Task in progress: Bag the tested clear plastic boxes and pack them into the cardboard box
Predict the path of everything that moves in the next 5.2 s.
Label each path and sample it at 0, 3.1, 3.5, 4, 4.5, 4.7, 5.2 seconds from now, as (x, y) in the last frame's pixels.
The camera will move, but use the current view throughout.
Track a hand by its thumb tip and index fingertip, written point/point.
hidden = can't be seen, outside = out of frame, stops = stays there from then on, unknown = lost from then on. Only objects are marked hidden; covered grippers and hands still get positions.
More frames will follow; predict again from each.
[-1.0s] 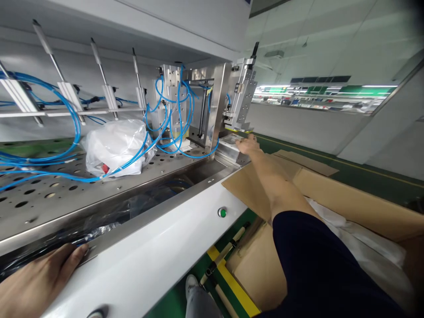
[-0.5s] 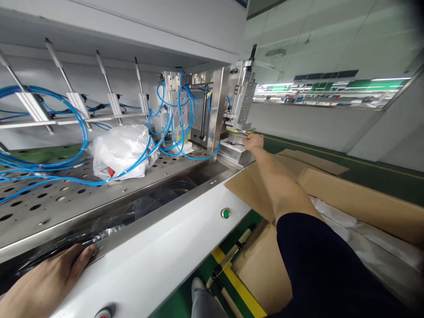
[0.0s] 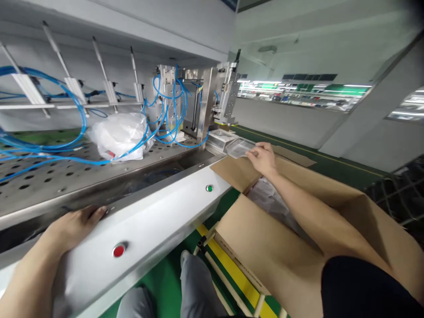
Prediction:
clear plastic box: (241, 149) (226, 174) (227, 174) (228, 175) (233, 170) (228, 171) (186, 220)
white protective bag: hidden (144, 203) (143, 203) (142, 202) (142, 197) (152, 194) (176, 201)
left hand: (104, 211)/(103, 214) (103, 208)/(106, 205) unknown
right hand: (249, 152)/(250, 153) (233, 182)/(235, 181) (234, 182)/(235, 181) (234, 181)/(236, 181) (239, 179)/(242, 179) (239, 181)/(240, 180) (197, 229)/(200, 225)

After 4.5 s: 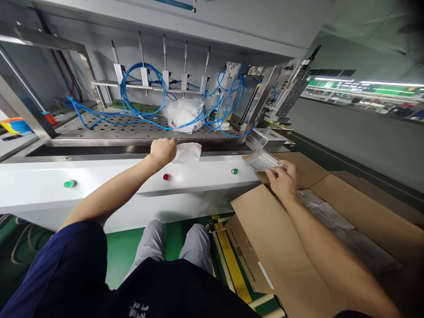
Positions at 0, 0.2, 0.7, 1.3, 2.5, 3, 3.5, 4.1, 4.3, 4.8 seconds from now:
clear plastic box: (263, 162) (255, 155) (210, 174) (218, 171) hidden hidden hidden hidden hidden hidden
white protective bag: (187, 153) (194, 153) (207, 163) (210, 160) (207, 176) (213, 192) (209, 194) (211, 204) (212, 208) (219, 216)
left hand: (174, 151)/(174, 149) (180, 159)/(180, 160) (196, 160)/(192, 162) (198, 164)/(203, 159) (232, 202)/(234, 200) (213, 164)/(211, 159) (205, 182)/(206, 180) (212, 193)/(210, 187) (210, 192)/(210, 188) (217, 199)/(217, 193)
right hand: (265, 170)/(269, 172) (262, 164)/(264, 166) (216, 180)/(218, 182) (220, 176)/(222, 179) unknown

